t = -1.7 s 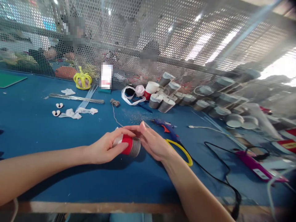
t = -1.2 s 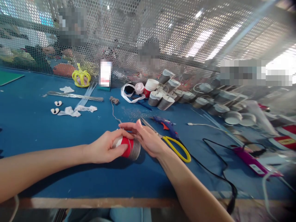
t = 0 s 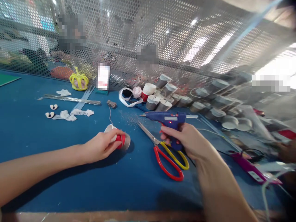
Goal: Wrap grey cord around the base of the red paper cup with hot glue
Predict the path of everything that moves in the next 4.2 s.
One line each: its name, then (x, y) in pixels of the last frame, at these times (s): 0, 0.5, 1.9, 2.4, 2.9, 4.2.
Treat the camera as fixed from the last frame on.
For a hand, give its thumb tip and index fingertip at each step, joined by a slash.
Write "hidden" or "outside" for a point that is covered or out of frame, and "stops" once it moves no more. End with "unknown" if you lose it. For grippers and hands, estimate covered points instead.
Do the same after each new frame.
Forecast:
blue hot glue gun: (169, 121) (158, 138) (157, 149) (157, 149) (156, 149) (156, 140)
right hand: (158, 128)/(161, 132) (147, 143)/(155, 155) (157, 157)/(149, 158) unknown

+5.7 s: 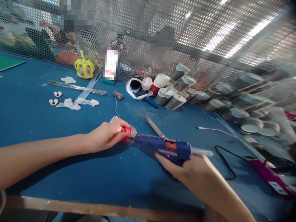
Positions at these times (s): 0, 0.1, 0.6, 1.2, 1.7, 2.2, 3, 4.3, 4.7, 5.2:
red paper cup: (125, 131) (125, 132) (126, 134) (127, 138) (129, 142) (128, 145) (131, 154) (132, 152) (131, 152) (131, 148)
blue hot glue gun: (166, 149) (169, 146) (194, 116) (175, 123) (183, 130) stops
left hand: (125, 134)/(129, 129) (125, 134)/(129, 129) (127, 141)/(131, 138) (129, 149)/(132, 144) (130, 155)/(135, 152) (128, 140)/(133, 131) (131, 152)/(134, 143) (130, 156)/(135, 152) (127, 151)/(132, 146) (130, 140)/(133, 137)
right hand: (164, 149)/(160, 154) (159, 147)/(162, 156) (180, 118)/(185, 123) (176, 123)/(179, 122) (126, 128)/(124, 128) (151, 116)/(152, 121) (142, 119)/(143, 126) (131, 128)/(134, 136) (129, 127)/(134, 135) (127, 128)/(132, 134)

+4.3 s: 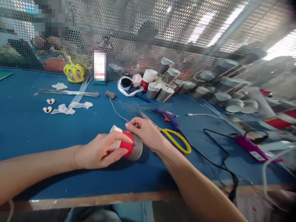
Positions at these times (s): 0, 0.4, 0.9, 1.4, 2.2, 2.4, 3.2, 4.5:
red paper cup: (127, 144) (126, 143) (125, 141) (121, 128) (121, 124) (121, 124) (122, 122) (120, 133)
left hand: (125, 147)/(129, 143) (122, 144)/(126, 138) (123, 133)/(126, 131) (121, 124)/(122, 116) (120, 126)/(123, 115) (120, 126)/(123, 115) (120, 133)/(127, 115) (118, 129)/(124, 128)
right hand: (124, 124)/(129, 130) (123, 123)/(128, 129) (122, 124)/(127, 129) (136, 110)/(137, 114) (128, 127)/(133, 123) (128, 127)/(132, 123) (132, 117)/(130, 114) (174, 90)/(159, 100)

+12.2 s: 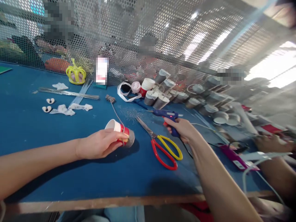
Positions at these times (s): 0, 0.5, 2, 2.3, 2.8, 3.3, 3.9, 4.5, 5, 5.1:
red paper cup: (122, 134) (123, 137) (125, 147) (126, 148) (126, 147) (126, 145) (126, 147) (125, 148) (123, 133) (124, 131)
blue hot glue gun: (169, 117) (165, 125) stops
left hand: (122, 144)/(127, 140) (123, 148)/(128, 144) (123, 144)/(128, 135) (121, 145)/(129, 137) (119, 148)/(129, 140) (119, 148)/(129, 140) (120, 148)/(129, 141) (120, 147)/(129, 139) (122, 143)/(130, 135) (122, 142)/(130, 133)
right hand: (162, 118)/(164, 124) (131, 116)/(128, 128) (134, 116)/(135, 124) (130, 119)/(132, 126) (125, 123)/(129, 131) (122, 127)/(127, 134) (118, 132)/(123, 137) (116, 133)/(121, 138) (132, 123)/(134, 128) (132, 123)/(134, 125)

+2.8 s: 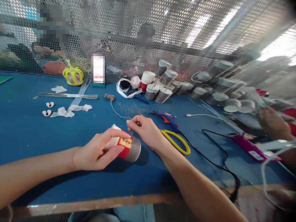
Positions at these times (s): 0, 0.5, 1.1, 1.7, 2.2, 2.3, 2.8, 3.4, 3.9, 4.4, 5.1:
red paper cup: (125, 146) (125, 144) (125, 146) (124, 147) (123, 131) (123, 129) (122, 134) (121, 138) (119, 137) stops
blue hot glue gun: (167, 119) (167, 119) (167, 119) (167, 119) (167, 119) (167, 119) (167, 119) (167, 119) (166, 118) (175, 109) (163, 138)
left hand: (119, 147)/(128, 138) (118, 147)/(128, 139) (119, 147)/(127, 139) (119, 146)/(128, 138) (121, 142)/(130, 133) (122, 140)/(130, 131) (121, 133)/(127, 124) (120, 136)/(123, 133) (118, 131)/(120, 129) (118, 132)/(122, 131) (118, 131)/(123, 131)
right hand: (125, 121)/(130, 129) (121, 125)/(128, 132) (118, 130)/(124, 135) (116, 132)/(122, 136) (131, 120)/(134, 125) (131, 120)/(134, 122) (133, 122)/(129, 126) (144, 113)/(127, 121) (168, 119)/(171, 123) (163, 116)/(167, 119) (152, 145)/(169, 161)

